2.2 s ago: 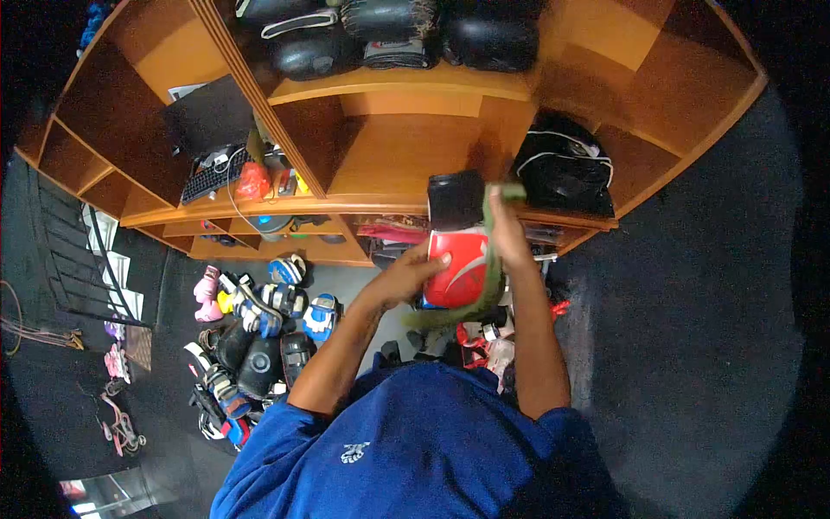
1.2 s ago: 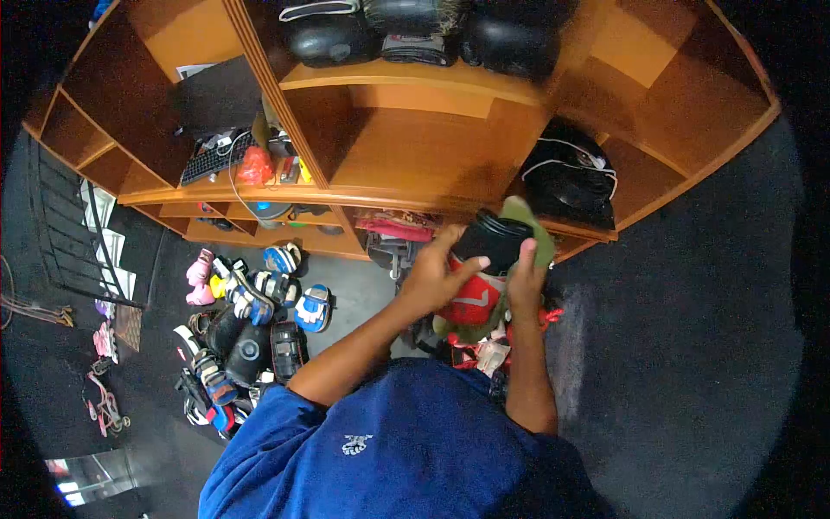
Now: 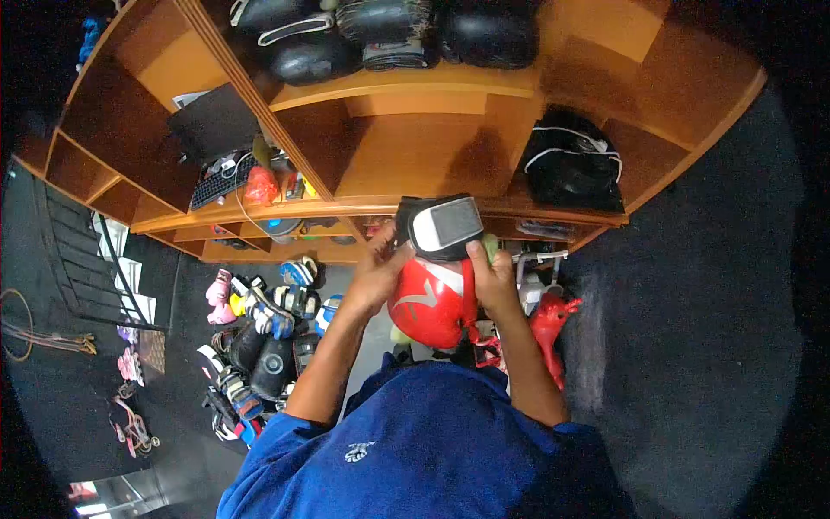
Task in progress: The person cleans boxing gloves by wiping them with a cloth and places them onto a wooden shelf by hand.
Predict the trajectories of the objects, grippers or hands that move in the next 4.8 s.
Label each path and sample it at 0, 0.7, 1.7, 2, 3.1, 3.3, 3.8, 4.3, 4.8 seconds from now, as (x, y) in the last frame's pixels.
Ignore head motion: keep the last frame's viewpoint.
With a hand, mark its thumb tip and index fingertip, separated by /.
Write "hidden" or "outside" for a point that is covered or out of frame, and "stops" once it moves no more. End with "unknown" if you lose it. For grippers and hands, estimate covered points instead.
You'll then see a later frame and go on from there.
red boxing glove with black cuff: (434, 279) (453, 267) (469, 126) (442, 248) (454, 244) (459, 236) (436, 237) (425, 240) (476, 247)
olive green cloth: (490, 249) (513, 240) (594, 106) (502, 201) (489, 215) (505, 210) (467, 240) (446, 305) (531, 233)
left hand: (415, 242)/(418, 222) (442, 235)/(426, 222) (547, 149)/(547, 131) (470, 185)/(454, 169) (441, 234)/(425, 224) (420, 234)/(409, 221) (416, 230)/(412, 223) (395, 227)/(396, 222) (453, 239)/(461, 225)
right hand: (470, 247)/(459, 254) (500, 246)/(501, 237) (513, 198)/(519, 190) (470, 216)/(477, 200) (476, 230)/(476, 224) (490, 224)/(489, 217) (433, 276)/(429, 256) (466, 290)/(471, 289) (526, 256)/(501, 237)

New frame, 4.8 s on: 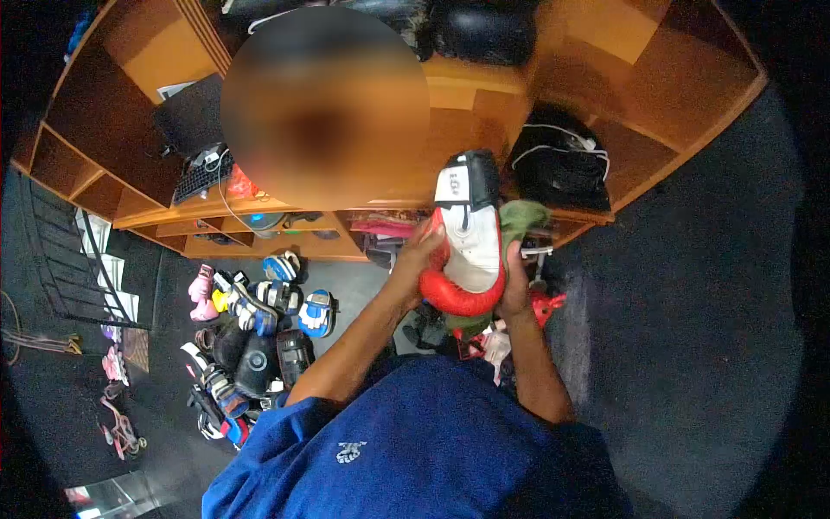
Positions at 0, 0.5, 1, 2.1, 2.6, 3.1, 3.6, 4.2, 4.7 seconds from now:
red boxing glove with black cuff: (466, 237) (448, 253) (448, 263) (452, 276) (494, 234) (526, 243) (631, 165) (568, 41) (589, 55)
olive green cloth: (519, 223) (498, 245) (503, 258) (415, 338) (539, 275) (549, 312) (580, 277) (569, 142) (535, 164)
left hand: (443, 229)/(450, 216) (435, 230)/(422, 225) (420, 227)/(417, 205) (411, 224)/(407, 205) (482, 199)/(477, 195) (501, 197)/(505, 194) (440, 209)/(452, 207) (335, 392)/(336, 397) (316, 393)/(312, 395)
right hand: (515, 246)/(490, 227) (463, 265)/(477, 257) (467, 280)/(473, 267) (465, 263)/(432, 258) (485, 277)/(525, 256) (520, 307)/(547, 276) (648, 223)/(631, 210) (572, 30)/(559, 41) (618, 84)/(607, 83)

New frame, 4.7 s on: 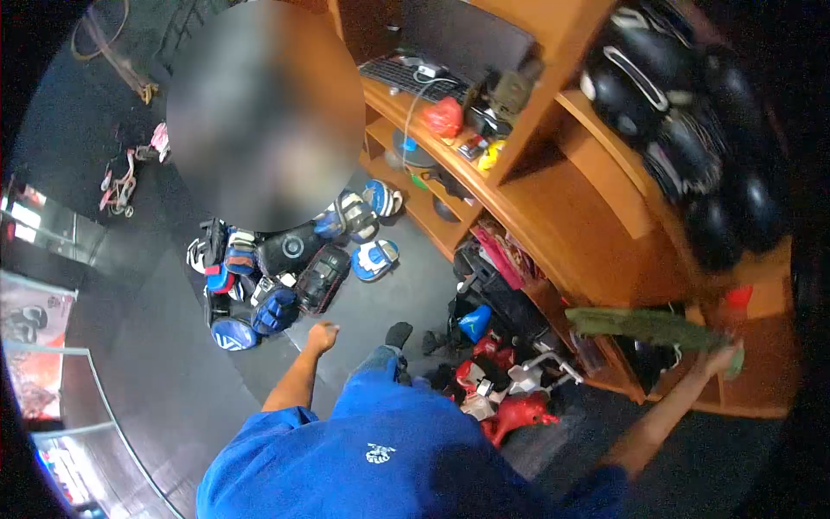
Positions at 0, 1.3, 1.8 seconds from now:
olive green cloth: (648, 327) (216, 444) (159, 403)
left hand: (339, 329)/(332, 326) (216, 457)/(219, 457) (158, 416)/(162, 419)
right hand: (737, 333)/(731, 323) (319, 363)/(322, 366) (201, 323)/(208, 329)

